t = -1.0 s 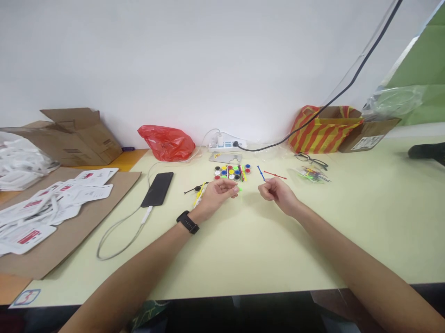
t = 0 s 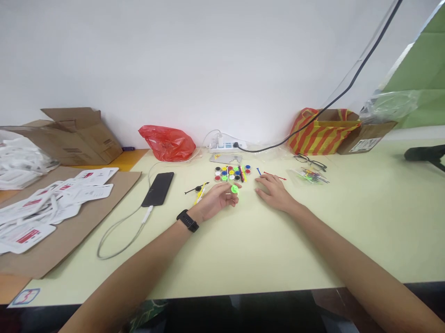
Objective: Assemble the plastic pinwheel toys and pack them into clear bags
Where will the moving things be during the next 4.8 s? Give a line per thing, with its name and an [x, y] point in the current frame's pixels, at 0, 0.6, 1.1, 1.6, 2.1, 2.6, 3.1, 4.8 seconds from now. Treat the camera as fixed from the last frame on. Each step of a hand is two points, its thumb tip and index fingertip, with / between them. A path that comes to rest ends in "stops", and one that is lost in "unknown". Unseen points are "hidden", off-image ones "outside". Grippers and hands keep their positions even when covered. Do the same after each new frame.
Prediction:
green plastic pinwheel toy: [234, 190] [236, 192] [243, 195] [243, 205] [239, 215] hidden hidden [214, 210]
red plastic arrow stick: [275, 176] [268, 174] [269, 179] [263, 179] [258, 179] [258, 175] stops
left hand: [234, 184]/[240, 188] [237, 186]/[239, 195] [240, 197]/[244, 192] [250, 210]/[248, 208] [242, 218]/[244, 218] [226, 208]/[238, 213] [224, 207]/[231, 212] unknown
right hand: [258, 191]/[255, 182] [270, 183]/[267, 180] [276, 184]/[269, 184] [268, 184]/[262, 184] [265, 187]/[257, 187] [260, 189]/[253, 177] [258, 189]/[254, 176] [255, 191]/[251, 177]

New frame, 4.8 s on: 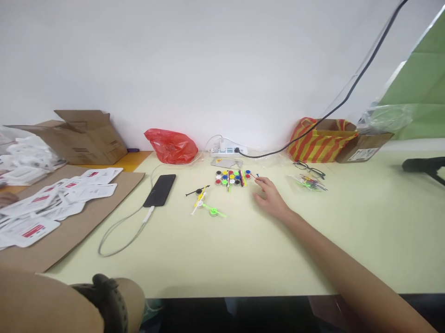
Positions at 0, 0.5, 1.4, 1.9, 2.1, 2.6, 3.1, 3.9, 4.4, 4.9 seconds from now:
green plastic pinwheel toy: [213, 212] [213, 212] [213, 212] [213, 208] [207, 201] [196, 196] stops
red plastic arrow stick: [254, 178] [255, 178] [253, 178] [254, 183] [253, 184] [254, 177] [254, 179] [247, 191] [241, 196] [246, 192]
red plastic disc: [248, 176] [248, 176] [248, 176] [248, 176] [247, 180] [247, 182] [247, 182] [256, 211] [250, 211] [243, 211]
bunch of black, yellow and white pinwheel toys: [200, 197] [200, 197] [200, 197] [202, 189] [201, 186] [195, 191] stops
right hand: [254, 194]/[251, 181] [254, 194]/[250, 181] [252, 193]/[249, 178] [254, 190]/[249, 182] [259, 189]/[251, 186] [260, 188]/[251, 182] [259, 191]/[249, 183] [254, 196]/[247, 197] [249, 201]/[241, 198] [255, 193]/[249, 195]

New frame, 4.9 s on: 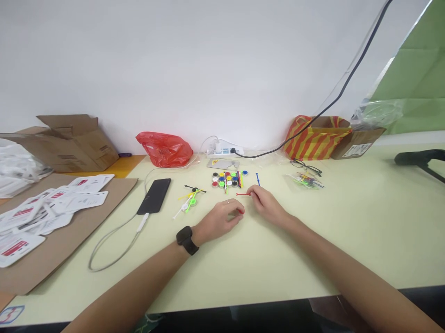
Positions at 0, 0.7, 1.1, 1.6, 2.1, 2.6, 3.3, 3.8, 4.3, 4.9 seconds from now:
red plastic arrow stick: [244, 194] [244, 190] [244, 195] [244, 193] [244, 206] [241, 208] [238, 210] [238, 210] [238, 212] [241, 210]
left hand: [243, 217]/[247, 217] [242, 215]/[245, 216] [241, 215]/[245, 216] [242, 215]/[245, 217] [241, 214]/[244, 212] [244, 215]/[245, 210] [245, 217]/[243, 213] [243, 216]/[241, 215] [244, 216]/[239, 219] [241, 209]/[240, 200]
right hand: [254, 195]/[248, 197] [254, 193]/[248, 193] [257, 198]/[254, 199] [257, 199]/[250, 201] [255, 208]/[250, 211] [243, 212]/[245, 209] [241, 209]/[244, 207] [242, 210]/[244, 208] [245, 211]/[243, 211] [249, 195]/[249, 200]

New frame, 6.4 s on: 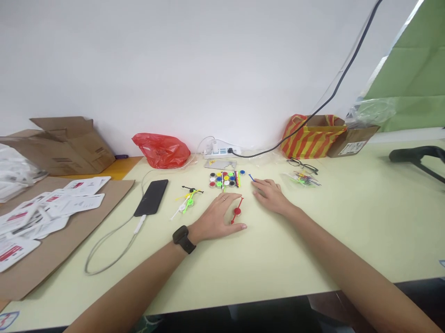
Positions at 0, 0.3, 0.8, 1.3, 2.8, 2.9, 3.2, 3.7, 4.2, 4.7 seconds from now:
red plastic arrow stick: [237, 210] [238, 210] [238, 205] [229, 199] [195, 206] stops
red plastic disc: [237, 211] [237, 211] hidden hidden [195, 206] stops
blue plastic arrow stick: [252, 179] [252, 179] [254, 180] [251, 178] [249, 176] [249, 176] [249, 178] [250, 187] [247, 205] [245, 204]
blue plastic disc: [242, 172] [242, 172] [242, 172] [242, 172] [243, 172] [243, 172] [243, 173] [243, 187] [240, 209] [239, 210]
left hand: [246, 228]/[245, 198] [243, 220]/[245, 201] [235, 214]/[238, 218] [240, 221]/[242, 224] [229, 214]/[225, 210] [229, 214]/[225, 209] [233, 215]/[232, 211] [238, 215]/[238, 194] [238, 212]/[240, 205] [238, 214]/[241, 211]
right hand: [255, 193]/[251, 184] [255, 193]/[251, 185] [256, 188]/[251, 183] [260, 185]/[254, 185] [252, 194]/[248, 180] [252, 194]/[248, 180] [253, 192]/[248, 182] [259, 189]/[257, 194] [256, 200]/[262, 208] [256, 195]/[255, 202]

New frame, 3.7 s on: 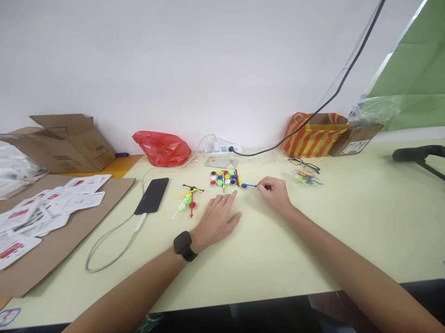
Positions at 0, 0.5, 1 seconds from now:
blue plastic arrow stick: [252, 186] [248, 204] [247, 203]
blue plastic disc: [244, 186] [241, 208] [240, 208]
left hand: [239, 214]/[239, 193] [239, 211]/[241, 204] [239, 213]/[242, 209]
right hand: [261, 187]/[259, 193] [257, 199]/[263, 206] [257, 194]/[256, 201]

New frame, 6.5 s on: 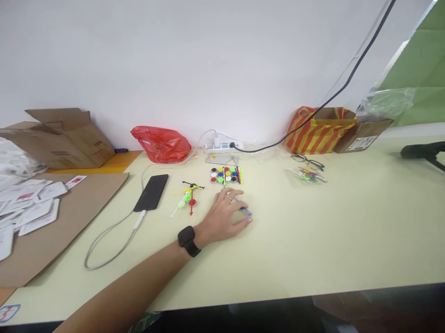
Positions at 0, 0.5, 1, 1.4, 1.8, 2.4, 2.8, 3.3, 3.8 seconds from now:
green plastic pinwheel toy: [188, 197] [188, 197] [188, 197] [187, 197] [187, 197] [210, 215] [236, 216] hidden hidden
red plastic arrow stick: [192, 203] [192, 203] [192, 203] [192, 203] [189, 204] [219, 221] [243, 221] [243, 224] [243, 226]
red plastic disc: [193, 202] [193, 202] [193, 202] [193, 202] [191, 202] [217, 215] [242, 218] [244, 223] [244, 225]
blue plastic arrow stick: [245, 212] [241, 207] [241, 207] [240, 206] [240, 206] [240, 206] [244, 212] [253, 218] [255, 220]
blue plastic disc: [244, 210] [240, 206] [240, 206] [240, 206] [240, 206] [240, 206] [244, 213] [254, 218] [254, 221]
bunch of black, yellow and white pinwheel toys: [188, 192] [188, 192] [188, 192] [189, 191] [190, 191] [215, 206] [242, 209] [253, 214] [253, 215]
left hand: [249, 219]/[248, 211] [239, 206]/[237, 211] [240, 209]/[244, 208] [208, 182]/[208, 178] [195, 181]/[200, 184] [226, 213]/[223, 194] [255, 226]/[256, 210] [258, 229]/[271, 213] [265, 237]/[273, 208]

